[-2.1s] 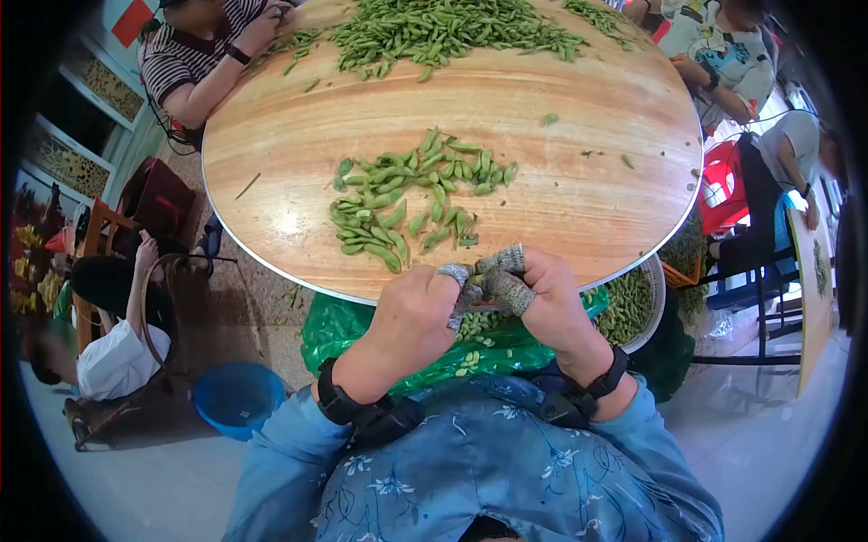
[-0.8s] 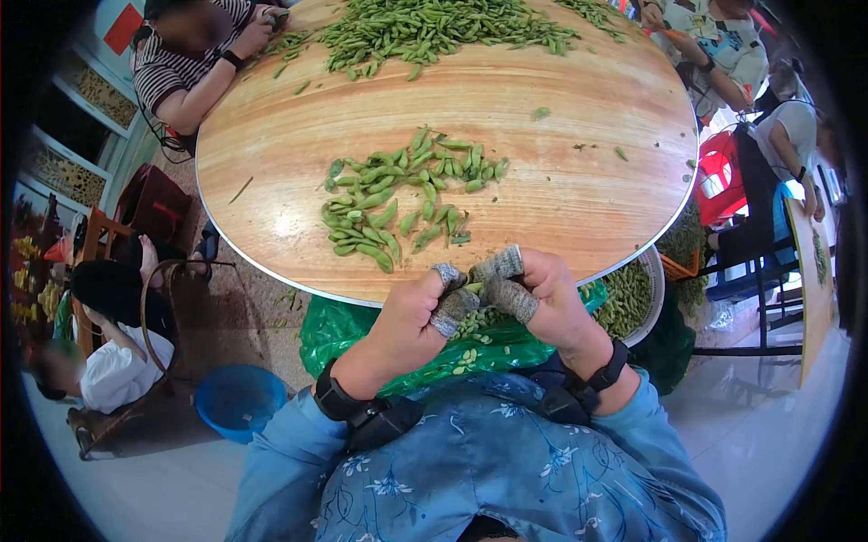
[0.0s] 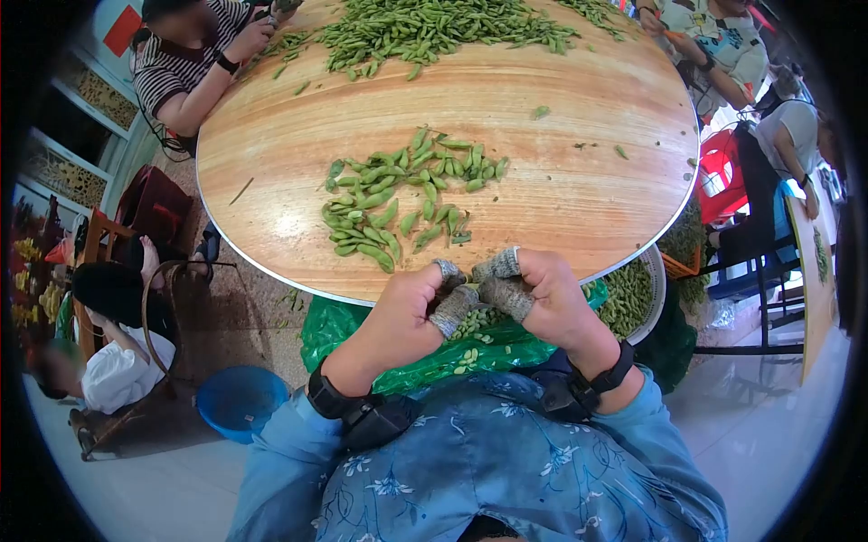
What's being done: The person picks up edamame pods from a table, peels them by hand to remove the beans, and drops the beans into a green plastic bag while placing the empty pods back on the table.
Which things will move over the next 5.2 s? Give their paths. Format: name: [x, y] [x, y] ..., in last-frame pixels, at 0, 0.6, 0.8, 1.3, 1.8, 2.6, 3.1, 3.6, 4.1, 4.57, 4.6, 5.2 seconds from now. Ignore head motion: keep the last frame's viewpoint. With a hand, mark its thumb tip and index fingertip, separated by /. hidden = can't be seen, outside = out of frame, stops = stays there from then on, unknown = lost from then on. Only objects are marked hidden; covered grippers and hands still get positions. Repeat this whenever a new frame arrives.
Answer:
green edamame pod: [473, 286] [477, 282] [512, 267] [491, 262] [496, 277] [486, 280] [481, 276] [480, 285] [481, 288] [542, 243] [561, 230] [620, 212]
left hand: [469, 300]/[466, 294] [454, 299]/[466, 283] [447, 299]/[463, 279] [477, 282]/[476, 268] [482, 293]/[476, 287] [484, 296]/[473, 283] [471, 283]/[466, 275] [472, 288]/[471, 278] [471, 289]/[469, 277] [451, 273]/[455, 252] [450, 271]/[453, 252] [459, 270]/[459, 264]
right hand: [486, 292]/[482, 285] [497, 280]/[498, 276] [551, 254]/[527, 254] [533, 250]/[525, 239] [509, 280]/[495, 259] [503, 273]/[488, 264] [495, 279]/[489, 262] [492, 286]/[484, 271] [491, 281]/[477, 271] [556, 238]/[557, 217] [569, 232]/[573, 211] [525, 264]/[524, 238]

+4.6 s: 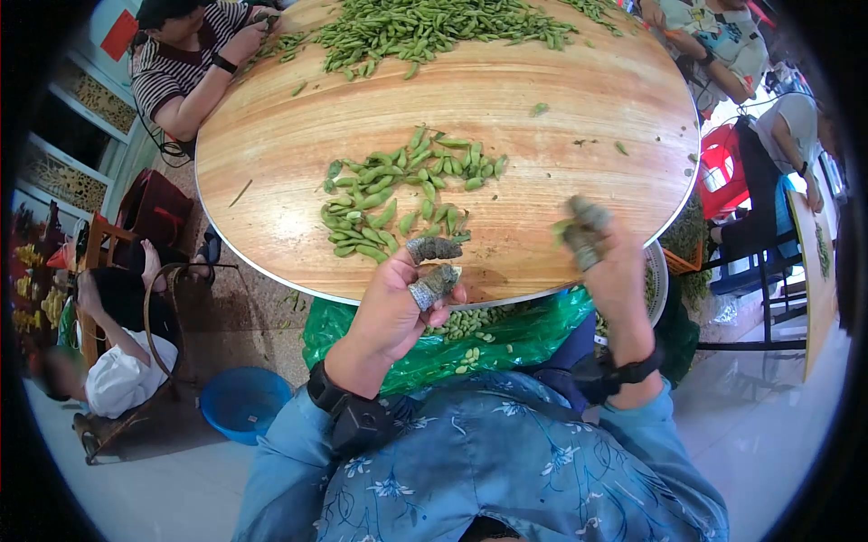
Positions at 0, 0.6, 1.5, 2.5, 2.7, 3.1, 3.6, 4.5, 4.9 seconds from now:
green edamame pod: [562, 229] [620, 210] stops
small edamame pod piece: hidden [472, 283] [452, 254] [449, 290] [449, 290] [539, 223] [553, 215] stops
short green edamame pod: [407, 222] [407, 222] [407, 222] [407, 222] [407, 222] [405, 223] [453, 250] [472, 281] [473, 281]
left hand: [449, 272]/[452, 252] [458, 271]/[459, 265] [430, 235]/[437, 229] [429, 294]/[429, 286] [455, 356]/[465, 329] [398, 234]/[392, 218] [443, 261]/[439, 258] [457, 294]/[454, 287] [456, 295]/[455, 287]
right hand: [569, 231]/[573, 209] [525, 264]/[524, 237] [546, 252]/[542, 233] [541, 244]/[539, 215] [521, 268]/[522, 242] [545, 230]/[543, 218] [491, 265]/[477, 248] [491, 284]/[476, 281] [488, 284]/[479, 283]

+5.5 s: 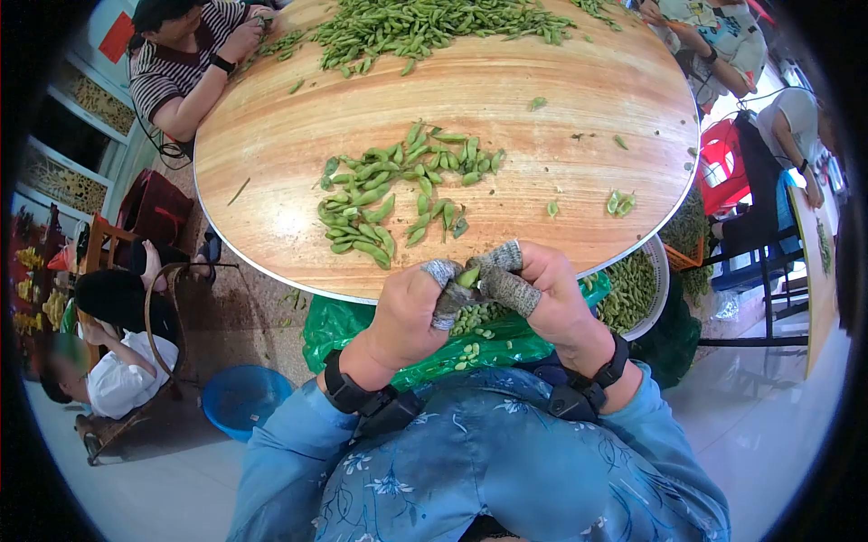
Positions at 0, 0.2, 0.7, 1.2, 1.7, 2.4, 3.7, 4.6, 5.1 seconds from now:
short green edamame pod: [468, 276] [468, 273] [463, 290] [460, 300] [467, 311] [619, 224] [629, 236] stops
green edamame pod: hidden hidden hidden hidden hidden [377, 204] [464, 259] [469, 265] [451, 299]
left hand: [457, 297]/[457, 275] [464, 290]/[457, 271] [451, 294]/[457, 297] [456, 303]/[455, 295] [460, 322]/[467, 300] [369, 211]/[364, 202] [452, 276]/[448, 267] [455, 275]/[457, 263] [445, 300]/[457, 299]
right hand: [488, 282]/[478, 277] [486, 281]/[478, 275] [482, 297]/[479, 291] [475, 306]/[471, 305] [485, 318]/[484, 310] [622, 229]/[624, 211] [476, 270]/[471, 269] [479, 279]/[477, 278] [480, 314]/[491, 304]

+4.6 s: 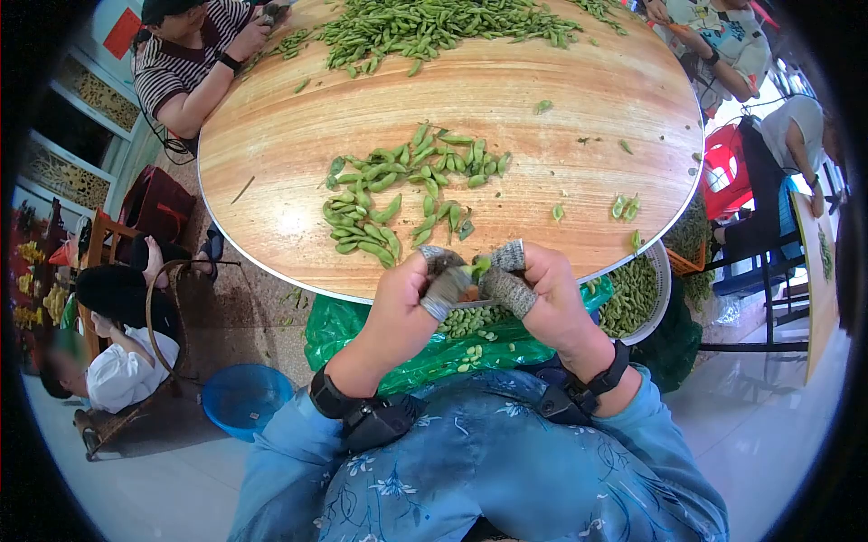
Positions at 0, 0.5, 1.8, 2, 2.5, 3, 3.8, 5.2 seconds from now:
green edamame pod: [477, 268] [459, 301] [596, 261] [653, 228] stops
plump green edamame pod: [388, 210] [388, 210] [388, 210] [388, 210] [425, 232] [470, 267] [462, 275] [471, 270]
left hand: [462, 277]/[463, 265] [451, 302]/[462, 301] [472, 353]/[485, 336] [427, 277]/[423, 259] [424, 249]/[415, 235] [449, 293]/[445, 272] [432, 279]/[448, 286] [454, 284]/[464, 281]
right hand: [485, 282]/[483, 281] [485, 316]/[496, 307] [605, 258]/[599, 245] [677, 244]/[682, 228] [483, 262]/[472, 253] [494, 270]/[483, 281] [488, 284]/[474, 268] [479, 282]/[471, 270]

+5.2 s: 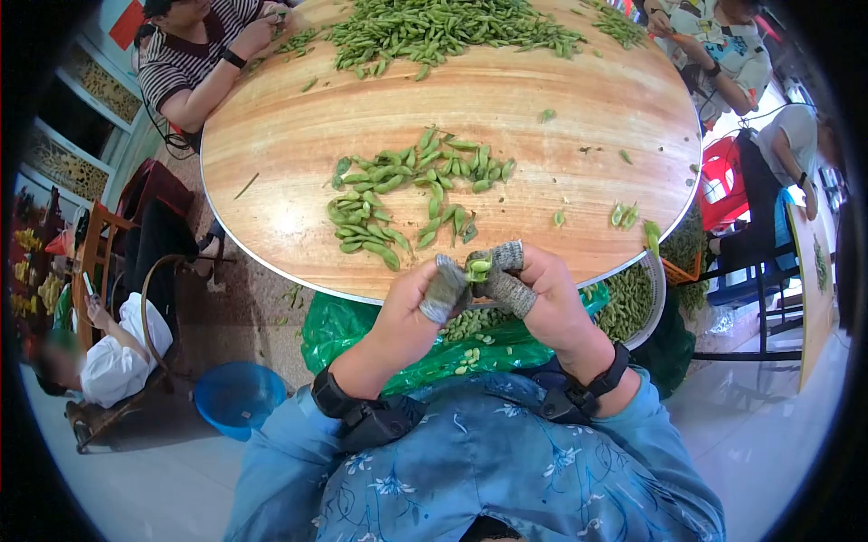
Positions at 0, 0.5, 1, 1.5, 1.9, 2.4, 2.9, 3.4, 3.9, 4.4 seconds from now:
plump green edamame pod: [477, 271] [474, 275] [464, 282] [462, 269] [487, 257] [493, 263] [487, 266] [483, 259] [478, 262] [480, 268]
left hand: [460, 284]/[470, 281] [470, 293]/[460, 273] [459, 296]/[462, 279] [456, 275]/[456, 259] [452, 280]/[449, 265] [475, 303]/[475, 289] [476, 296]/[471, 283] [471, 294]/[457, 283] [469, 304]/[456, 287] [464, 305]/[458, 293]
right hand: [485, 283]/[477, 271] [484, 286]/[480, 278] [487, 303]/[493, 295] [487, 294]/[488, 273] [489, 269]/[486, 255] [503, 275]/[493, 261] [496, 274]/[485, 255] [510, 280]/[494, 270] [498, 283]/[487, 273] [494, 288]/[487, 281]

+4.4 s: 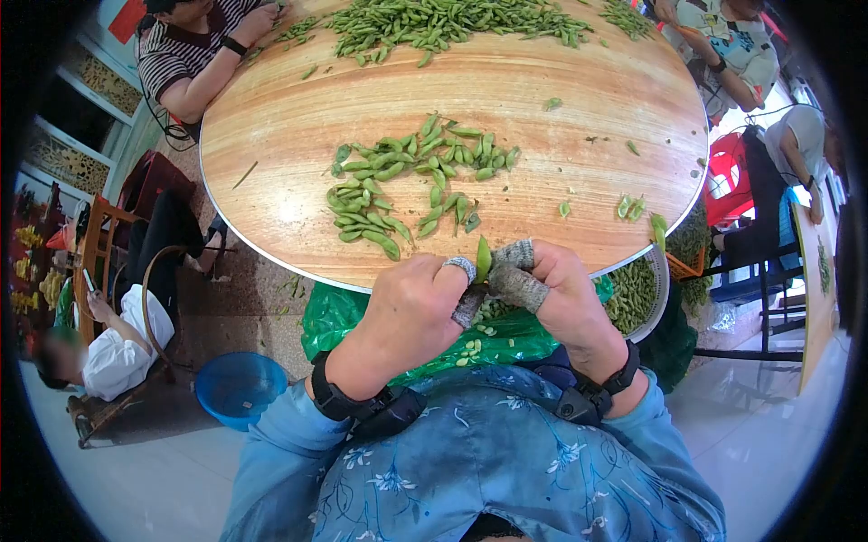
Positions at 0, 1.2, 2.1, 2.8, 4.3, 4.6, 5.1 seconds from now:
plump green edamame pod: [483, 259] [462, 289] hidden hidden hidden hidden hidden
green edamame pod: [433, 214] [433, 214] [437, 207] [485, 264] [494, 276] [489, 280] hidden
left hand: [465, 296]/[459, 284] [455, 297]/[462, 290] [431, 212]/[419, 200] [455, 284]/[471, 259] [479, 286]/[478, 281] [463, 284]/[471, 291] [426, 238]/[418, 220]
right hand: [497, 280]/[489, 273] [485, 315]/[478, 302] [610, 256]/[611, 237] [505, 268]/[499, 267] [496, 291]/[492, 284] [502, 288]/[494, 280] [686, 268]/[687, 255]

